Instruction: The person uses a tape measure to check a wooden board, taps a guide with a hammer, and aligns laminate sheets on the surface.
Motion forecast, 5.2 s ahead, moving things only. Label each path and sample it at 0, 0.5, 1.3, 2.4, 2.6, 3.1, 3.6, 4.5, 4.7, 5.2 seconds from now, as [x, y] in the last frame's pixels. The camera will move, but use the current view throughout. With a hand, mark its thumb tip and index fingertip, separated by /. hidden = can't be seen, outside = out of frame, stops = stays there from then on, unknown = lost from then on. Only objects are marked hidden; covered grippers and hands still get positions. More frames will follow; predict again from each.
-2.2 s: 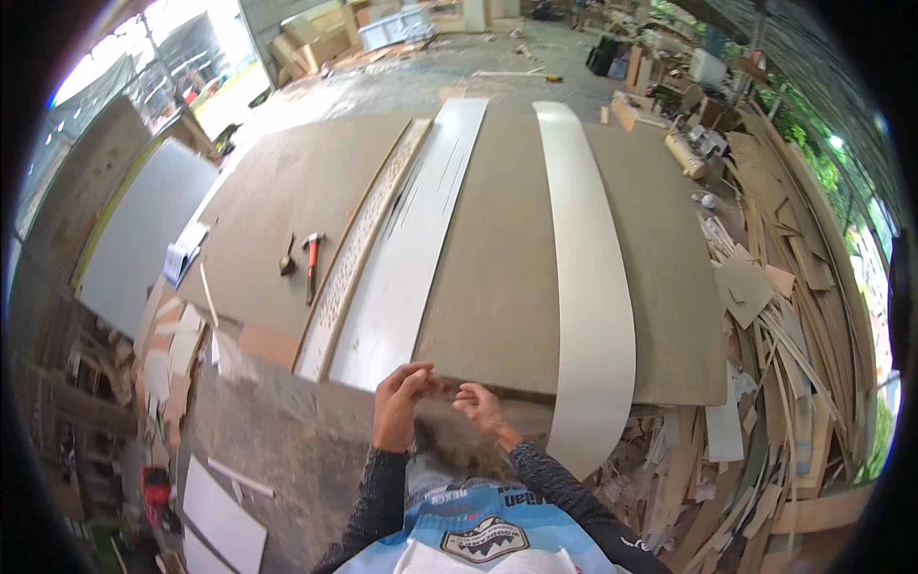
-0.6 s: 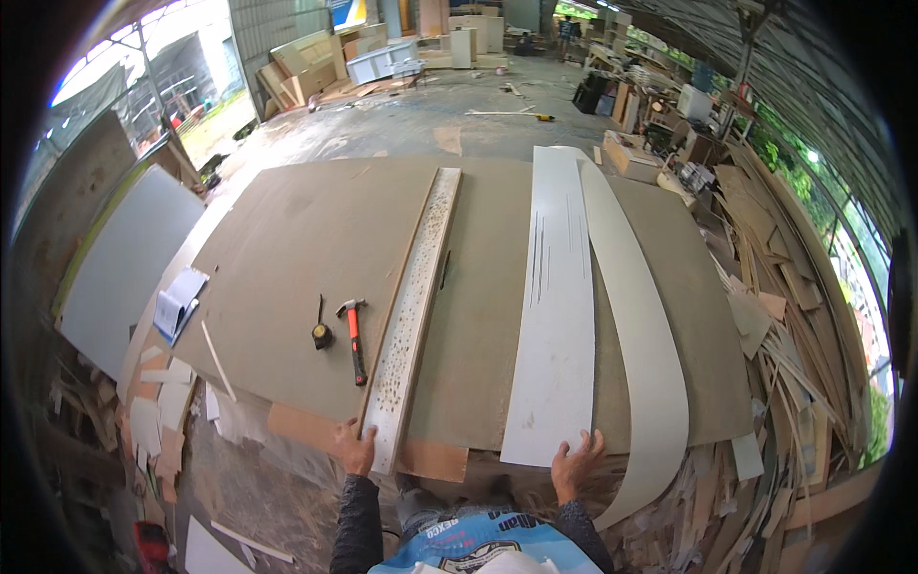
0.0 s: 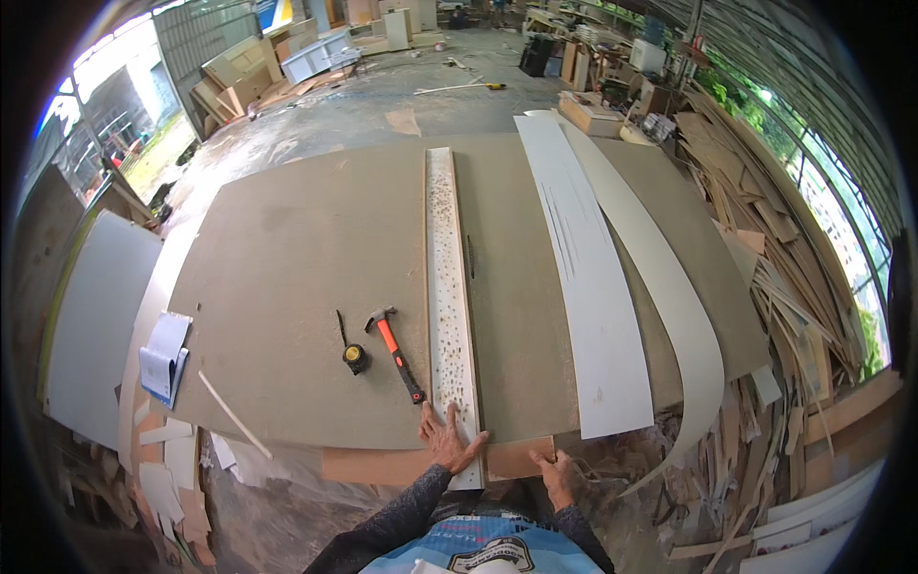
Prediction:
T-shaped wooden guide with speckled white face: [449, 291] [435, 302] [431, 300] [426, 292] [424, 299] [420, 301] [420, 297] [409, 298] [406, 298] [399, 344]
claw hammer with orange and black handle: [392, 347] [392, 347] [355, 331] [441, 343] [453, 357] [487, 368] [477, 322] [450, 339] [458, 342] [467, 314]
left hand: [486, 437]/[450, 404] [408, 385]/[395, 385] [373, 357]/[355, 348] [422, 383]/[395, 364] [436, 404]/[417, 382] [427, 411]/[423, 394] [432, 408]/[427, 388] [424, 434]/[406, 400] [418, 451]/[398, 414] [387, 525]/[379, 486]
right hand: [531, 454]/[543, 456] [529, 458]/[538, 464] [478, 462]/[494, 460] [436, 395]/[444, 389] [446, 396]/[448, 396] [466, 393]/[466, 400] [454, 340]/[456, 340] [450, 362]/[449, 366] [462, 362]/[461, 366] [448, 332]/[453, 327]

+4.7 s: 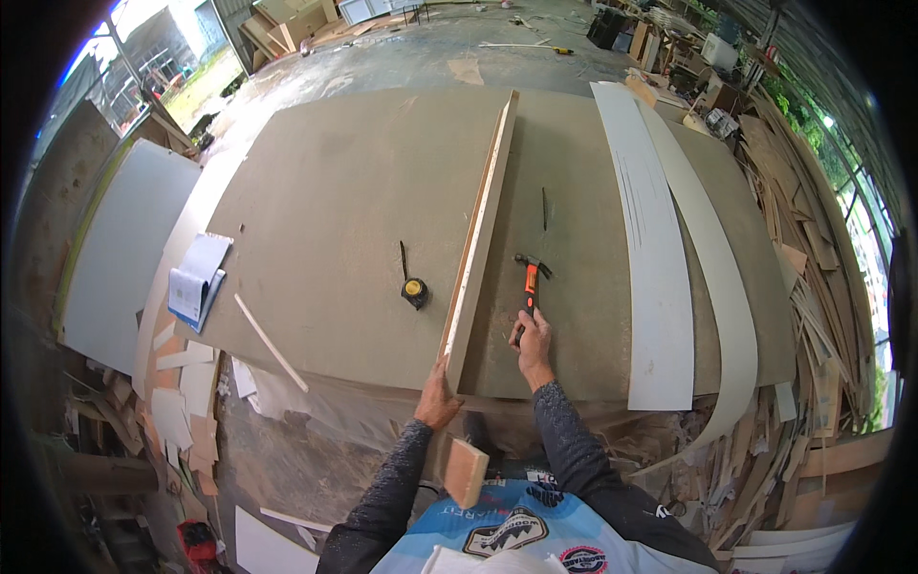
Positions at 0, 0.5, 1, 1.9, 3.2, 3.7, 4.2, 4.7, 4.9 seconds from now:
T-shaped wooden guide with speckled white face: [478, 237] [464, 283] [462, 288] [475, 235] [493, 231] stops
claw hammer with orange and black handle: [529, 288] [536, 262] [505, 253] [584, 314] [591, 341] stops
black and yellow tape measure: [415, 293] [415, 293] [415, 293] [415, 293] [415, 293] [421, 290] [551, 382] [616, 371] [666, 338]
left hand: [463, 397]/[447, 356] [418, 472]/[415, 430] [414, 475]/[413, 434] [478, 363]/[456, 327] [472, 329]/[447, 313] [431, 302]/[408, 281] [541, 399]/[532, 356] [569, 381]/[562, 367] [581, 356]/[573, 344]
right hand: [522, 312]/[520, 315] [512, 279]/[516, 275] [488, 268]/[489, 269] [587, 342]/[582, 330] [591, 379]/[601, 367] [571, 374]/[583, 351] [526, 394]/[530, 350] [568, 382]/[577, 356] [612, 349]/[612, 335]

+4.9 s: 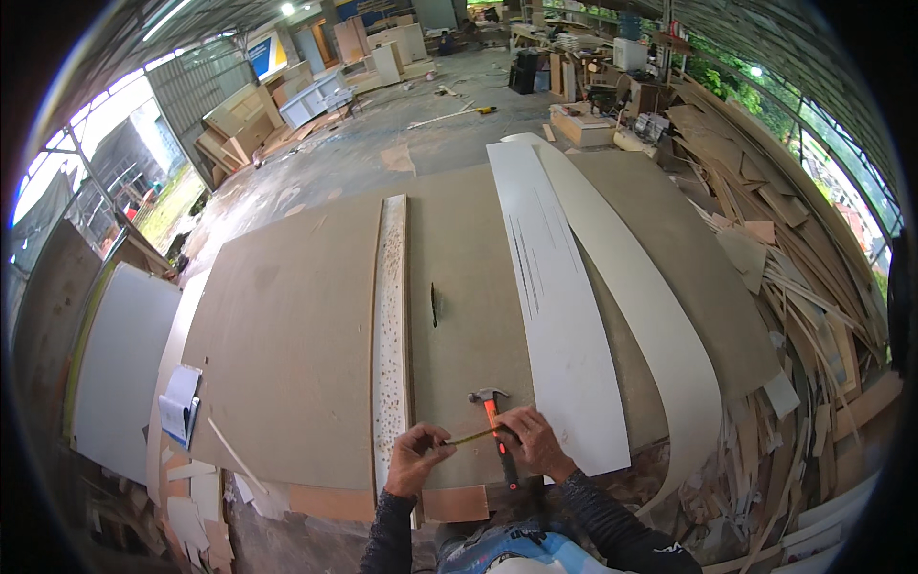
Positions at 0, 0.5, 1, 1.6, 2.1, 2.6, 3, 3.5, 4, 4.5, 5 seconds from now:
black and yellow tape measure: [509, 432] [521, 339] [489, 308] stops
left hand: [456, 451]/[446, 441] [420, 454]/[369, 438] [431, 458]/[382, 435] stops
right hand: [504, 434]/[502, 421] [513, 346]/[514, 345] [491, 311]/[495, 309] stops

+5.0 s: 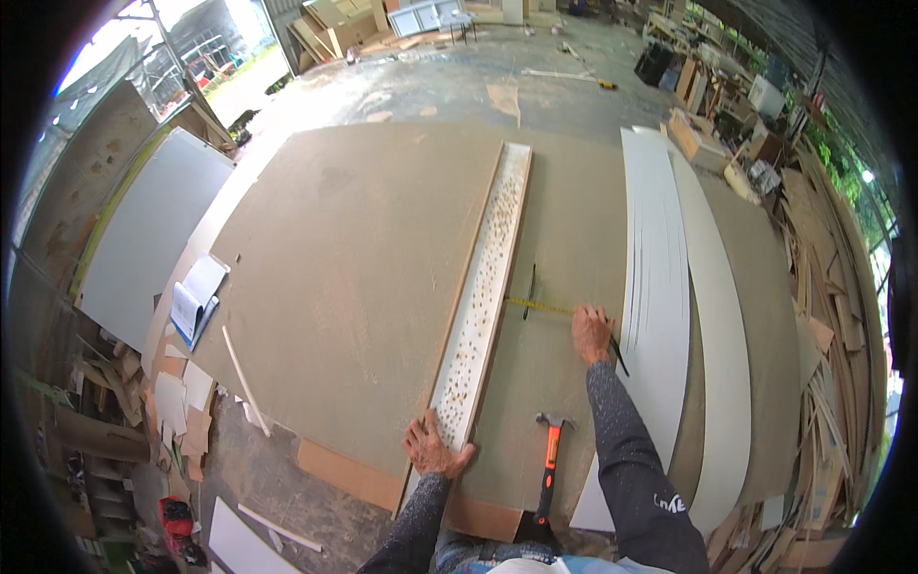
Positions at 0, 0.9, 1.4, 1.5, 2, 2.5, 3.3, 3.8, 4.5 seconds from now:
claw hammer with orange and black handle: [551, 459] [551, 459] [552, 441] [550, 440] [495, 439] [469, 426] [495, 346] [494, 365] [500, 233]
black and yellow tape measure: [587, 316] [366, 412] stops
left hand: [467, 449]/[429, 413] [482, 442]/[448, 409] [481, 429]/[431, 390] [474, 435]/[421, 394] [476, 454]/[425, 410] [475, 454]/[432, 409] unknown
right hand: [577, 317]/[580, 311] [417, 413]/[418, 393] [547, 451]/[564, 448] [547, 451]/[560, 453] [499, 462]/[514, 455] [484, 448]/[495, 442] [502, 378]/[515, 379] [500, 397]/[508, 400] [503, 266]/[516, 258]

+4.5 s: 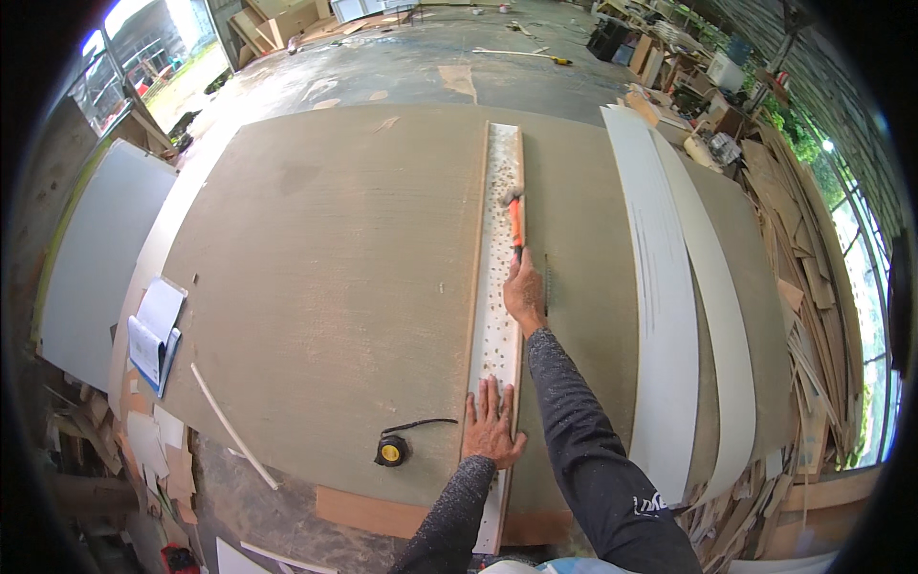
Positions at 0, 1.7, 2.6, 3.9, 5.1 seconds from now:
white laminate sheet with dark streaks: [661, 287] [661, 287] [686, 326] [750, 394] [583, 358]
claw hammer with orange and black handle: [515, 225] [380, 325] stops
left hand: [520, 436]/[507, 385] [507, 415]/[488, 370] [583, 479]/[568, 477] outside/[536, 545] [467, 567]/[472, 540]
right hand: [513, 260]/[525, 250] [677, 505]/[674, 502] [739, 433]/[732, 437] [736, 408]/[734, 401] [571, 443]/[585, 411]

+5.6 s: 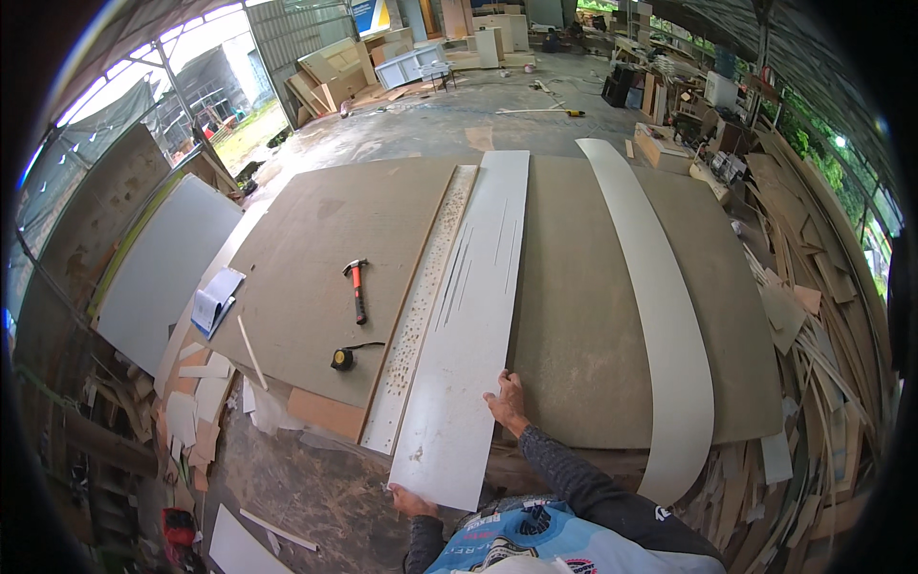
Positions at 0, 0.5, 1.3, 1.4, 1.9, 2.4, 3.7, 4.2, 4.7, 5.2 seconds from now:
long cream laminate strip: [663, 294] [663, 294] [663, 294] [663, 294] [663, 294] [663, 294] [656, 306] [653, 368] [589, 475] [572, 549]
left hand: [388, 484]/[400, 470] [391, 480]/[402, 471] [394, 474]/[404, 471] [393, 474]/[402, 471] [395, 466]/[403, 465] [393, 464]/[404, 459] [402, 447]/[398, 441] [563, 386]/[576, 401] [572, 411]/[582, 417] [553, 508]/[563, 497]
right hand: [484, 396]/[504, 372] [486, 394]/[503, 372] [489, 389]/[504, 368] [487, 388]/[503, 369] [491, 378]/[499, 369] [489, 375]/[496, 374] [688, 378]/[699, 387] [687, 516]/[682, 520] outside outside

